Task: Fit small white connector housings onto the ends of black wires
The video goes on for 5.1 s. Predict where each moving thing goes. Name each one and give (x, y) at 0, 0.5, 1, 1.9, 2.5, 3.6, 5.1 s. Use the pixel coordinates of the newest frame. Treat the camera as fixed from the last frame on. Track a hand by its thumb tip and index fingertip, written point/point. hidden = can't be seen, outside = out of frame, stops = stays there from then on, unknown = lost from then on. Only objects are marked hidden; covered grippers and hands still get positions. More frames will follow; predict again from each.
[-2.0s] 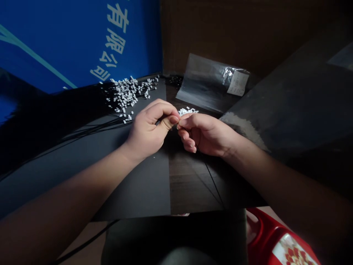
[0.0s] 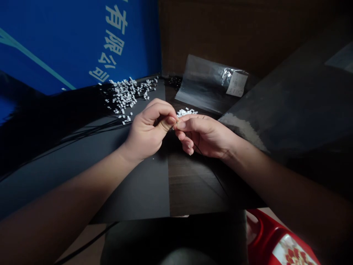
thin black wire: (203, 158) (202, 157) (205, 163) (204, 152) (206, 152) stops
left hand: (182, 119)/(174, 124) (182, 117)/(174, 123) (182, 121)/(175, 125) (177, 113)/(171, 121) (178, 112)/(172, 121) (189, 118)/(175, 121) (187, 117)/(173, 120)

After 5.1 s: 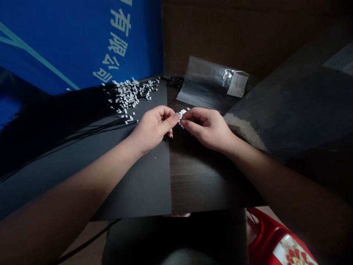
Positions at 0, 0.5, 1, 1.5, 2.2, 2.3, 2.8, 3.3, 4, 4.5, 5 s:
thin black wire: (208, 152) (208, 152) (209, 151) (209, 151) (209, 151) (209, 151) (209, 152) (209, 151) (208, 153) (208, 153) (205, 161)
left hand: (189, 116)/(175, 120) (188, 117)/(175, 122) (183, 109)/(177, 116) (183, 122)/(179, 117) (181, 121)/(176, 118) (182, 122)/(178, 118) (182, 120)/(179, 121) (184, 117)/(177, 118) (185, 121)/(180, 121) (179, 116)/(178, 114) (182, 121)/(180, 117)
right hand: (182, 123)/(182, 125) (181, 123)/(181, 126) (182, 121)/(182, 124) (183, 123)/(183, 124) (181, 124)/(182, 126) (181, 125)/(182, 126) (181, 126)/(183, 127) (182, 124)/(186, 126) (178, 126)/(181, 125) (178, 119)/(184, 121) (173, 123)/(183, 125)

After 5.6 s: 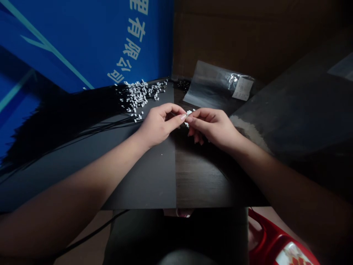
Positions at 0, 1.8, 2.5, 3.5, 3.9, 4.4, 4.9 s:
thin black wire: (211, 158) (215, 143) (217, 144) (218, 146) (215, 146) stops
small white connector housing: (184, 116) (166, 115) stops
left hand: (187, 116)/(185, 115) (206, 222)/(226, 161) (165, 114)/(167, 114) (163, 111)/(165, 114) stops
right hand: (181, 120)/(189, 124) (195, 110)/(198, 116) (194, 108)/(198, 114) (193, 109)/(197, 115) (190, 112)/(193, 117) (189, 113)/(192, 119) (189, 114)/(191, 120)

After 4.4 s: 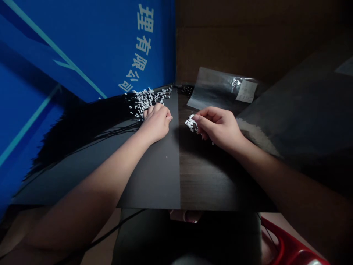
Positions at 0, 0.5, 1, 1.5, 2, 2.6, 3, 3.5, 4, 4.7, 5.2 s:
thin black wire: (217, 149) (217, 149) (218, 149) (218, 149) (218, 149) (217, 150) (214, 155) stops
small white connector housing: (172, 118) (171, 119) (171, 118) (172, 119) (171, 114) (186, 122) (186, 122) (185, 119) (183, 120) (186, 119) (186, 119)
left hand: (169, 118)/(168, 120) (169, 117)/(169, 120) (169, 117)/(171, 118) (170, 120)/(171, 122) (168, 112)/(169, 115) (187, 124)/(187, 122) (187, 127)/(187, 119) (187, 121)/(182, 117) (185, 119)/(183, 119) (189, 122)/(184, 118) (193, 121)/(190, 123)
right hand: (192, 117)/(195, 122) (192, 118)/(194, 124) (191, 118)/(194, 124) (191, 119)/(194, 124) (192, 118)/(195, 123) (188, 121)/(193, 123) (186, 127)/(187, 126) (191, 125)/(184, 124) (189, 128)/(181, 124) (189, 125)/(185, 124) (190, 123)/(185, 121)

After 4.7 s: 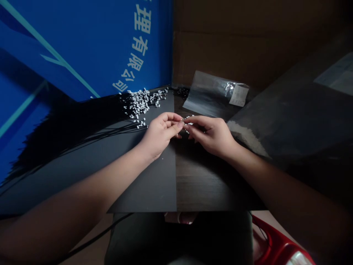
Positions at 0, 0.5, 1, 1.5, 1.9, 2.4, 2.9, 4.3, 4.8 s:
left hand: (185, 124)/(180, 120) (189, 123)/(186, 125) (188, 124)/(186, 125) (183, 120)/(181, 123) (184, 120)/(181, 123) (188, 121)/(184, 124) (189, 122)/(185, 125) (192, 121)/(186, 127) (191, 125)/(187, 129)
right hand: (185, 127)/(181, 126) (186, 125)/(182, 122) (185, 127)/(181, 123) (185, 120)/(188, 123) (185, 121)/(190, 125) (187, 123)/(189, 127) (185, 127)/(189, 128) (184, 121)/(188, 124) (184, 123)/(187, 125)

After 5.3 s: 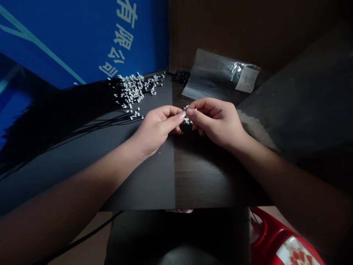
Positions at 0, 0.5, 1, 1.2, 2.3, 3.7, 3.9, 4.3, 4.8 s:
thin black wire: (212, 149) (212, 150) (212, 151) (212, 151) (212, 151) (220, 150) (220, 150) (218, 151) (213, 151)
left hand: (191, 115)/(187, 120) (186, 113)/(185, 117) (186, 113)/(185, 117) (188, 113)/(185, 117) (193, 113)/(183, 117) (198, 147)/(199, 148) (200, 146)/(197, 146) (197, 141)/(195, 144) (189, 100)/(184, 107)
right hand: (183, 111)/(187, 115) (184, 113)/(183, 114) (185, 113)/(183, 116) (184, 113)/(184, 116) (186, 114)/(184, 115) (195, 97)/(197, 103) (194, 96)/(197, 103) (193, 98)/(195, 103) (191, 102)/(194, 106)

